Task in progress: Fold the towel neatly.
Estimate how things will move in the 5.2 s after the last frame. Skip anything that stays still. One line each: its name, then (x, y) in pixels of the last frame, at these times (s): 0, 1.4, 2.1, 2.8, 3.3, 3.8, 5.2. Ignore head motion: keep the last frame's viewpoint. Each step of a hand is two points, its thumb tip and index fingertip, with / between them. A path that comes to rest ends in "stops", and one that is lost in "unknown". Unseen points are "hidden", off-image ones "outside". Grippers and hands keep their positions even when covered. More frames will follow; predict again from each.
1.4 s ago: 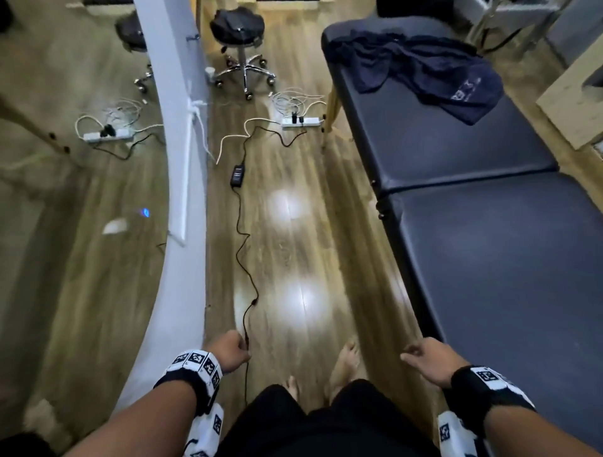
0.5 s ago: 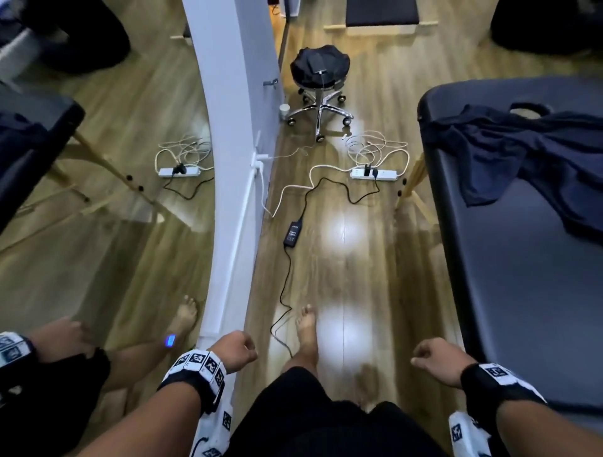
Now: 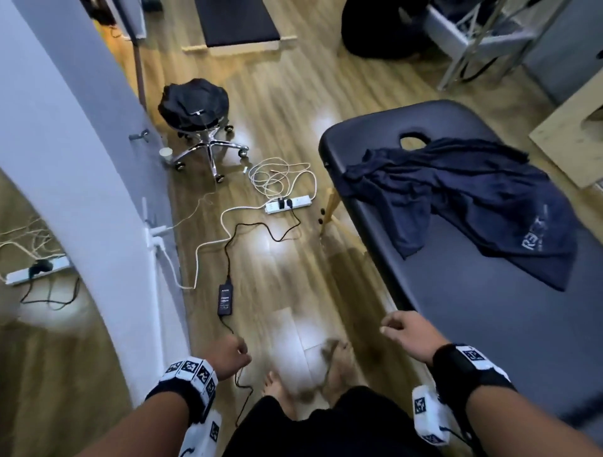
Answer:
navy towel with white logo: (481, 203) (486, 207) (496, 218) (519, 238) (538, 269) (586, 330) outside
left hand: (248, 358)/(244, 362) (406, 177)/(402, 175) (448, 187)/(459, 190) (540, 286)/(553, 288) (570, 322)/(585, 318) outside outside
right hand: (380, 331)/(381, 331) (466, 190)/(471, 190) (479, 218)/(474, 216) (557, 299)/(559, 296) outside outside outside

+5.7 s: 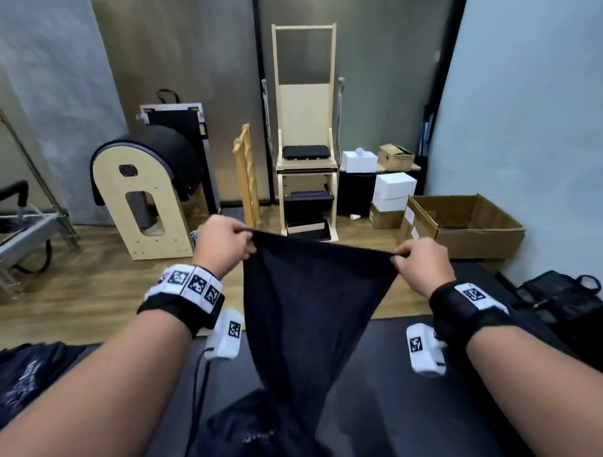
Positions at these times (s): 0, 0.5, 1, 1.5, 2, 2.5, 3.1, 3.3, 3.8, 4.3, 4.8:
navy towel with white logo: (301, 330) (321, 227) (380, 425) outside (359, 364) (368, 286) outside outside outside (372, 427) (362, 400)
left hand: (246, 244)/(252, 249) (206, 200)/(214, 195) outside outside (270, 315)/(268, 318) (259, 266)/(264, 261) outside outside outside (292, 354)/(295, 360) (291, 339)/(291, 342)
right hand: (394, 266)/(395, 270) (444, 204)/(438, 196) outside outside (453, 316)/(451, 320) (504, 286)/(501, 282) outside outside outside (435, 349)/(432, 353) (400, 333)/(397, 333)

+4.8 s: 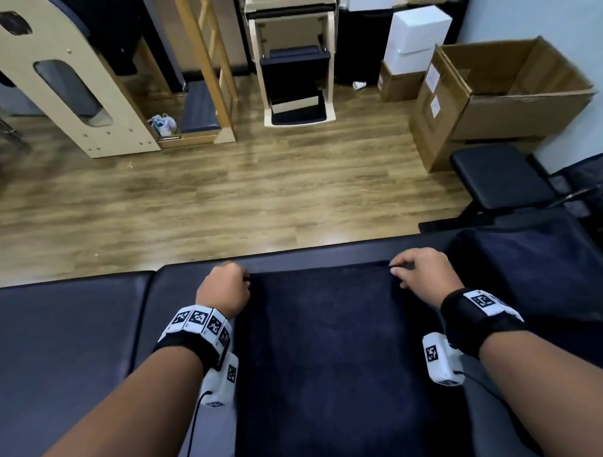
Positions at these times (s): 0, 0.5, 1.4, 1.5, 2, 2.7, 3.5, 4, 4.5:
navy towel with white logo: (334, 363) (327, 357) (311, 282) (323, 334) (343, 433) (332, 396) (313, 352) (312, 367) (343, 427)
left hand: (243, 284)/(244, 288) (243, 282)/(243, 285) (183, 333)/(196, 323) (209, 414)/(230, 409) outside (237, 417)/(239, 408) (236, 325)/(237, 322) (228, 371)/(235, 362) outside
right hand: (396, 272)/(393, 272) (388, 266)/(386, 266) (482, 285)/(467, 277) (469, 363)/(453, 358) outside (437, 375)/(449, 379) (375, 302)/(387, 304) (360, 367)/(357, 347) outside

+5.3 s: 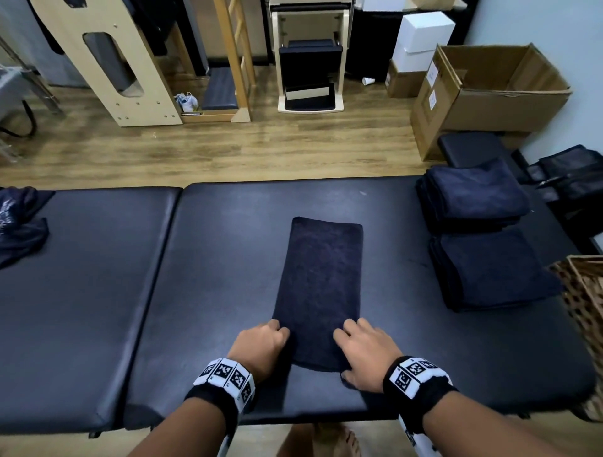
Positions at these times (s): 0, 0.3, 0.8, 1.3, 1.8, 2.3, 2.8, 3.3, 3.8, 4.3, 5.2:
navy towel with white logo: (320, 292) (322, 279) (329, 246) (324, 240) (322, 246) (352, 267) (496, 250) (525, 256) (529, 265) (529, 265) hidden
left hand: (276, 347)/(277, 341) (283, 339)/(278, 329) (296, 226)/(299, 225) (310, 246)/(307, 233) (304, 243)/(288, 248) (330, 263)/(320, 266) (466, 249)/(449, 253) (498, 254)/(479, 235) (486, 279)/(439, 264) (378, 390)/(360, 386) outside
right hand: (346, 373)/(342, 344) (351, 347)/(352, 342) (361, 235)/(358, 233) (341, 242)/(344, 234) (346, 248)/(358, 248) (376, 270)/(385, 269) (522, 240)/(528, 232) (539, 266)/(531, 242) (535, 276)/(514, 237) (446, 313)/(428, 297) outside

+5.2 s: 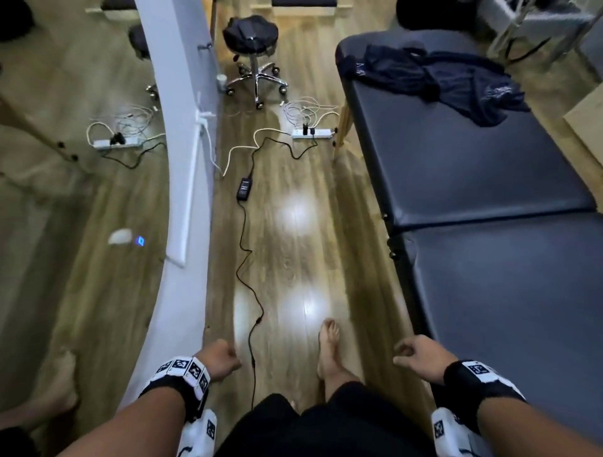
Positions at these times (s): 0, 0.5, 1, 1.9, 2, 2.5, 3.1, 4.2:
navy towel with white logo: (452, 80) (452, 80) (452, 80) (452, 80) (447, 78) (446, 67) (443, 79) (463, 118)
left hand: (238, 360)/(228, 372) (222, 259)/(221, 266) (233, 159)/(229, 160) (338, 54)/(337, 60) (349, 50)/(349, 55) (386, 30)/(399, 25) (396, 53)/(404, 58) (453, 104)/(457, 110)
right hand: (390, 360)/(394, 350) (360, 245)/(363, 243) (351, 163)/(353, 165) (376, 61)/(382, 63) (368, 61)/(378, 61) (405, 28)/(405, 24) (408, 59)/(411, 56) (475, 166)/(483, 166)

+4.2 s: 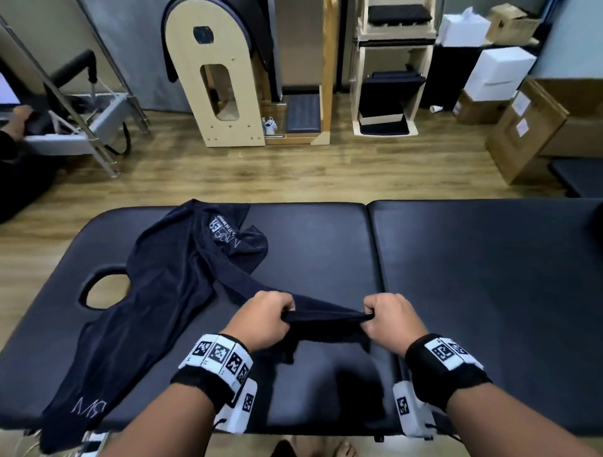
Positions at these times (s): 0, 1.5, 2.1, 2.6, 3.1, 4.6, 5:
navy towel with white logo: (254, 278) (496, 303) (453, 204) (511, 105) (566, 234) (536, 296) (516, 292)
left hand: (279, 323)/(289, 319) (518, 269)/(525, 271) (482, 107)/(474, 112) (562, 5)/outside outside (502, 227)/(510, 230) (463, 212)/(466, 215)
right hand: (369, 324)/(380, 321) outside outside outside outside outside (598, 213)/(595, 213)

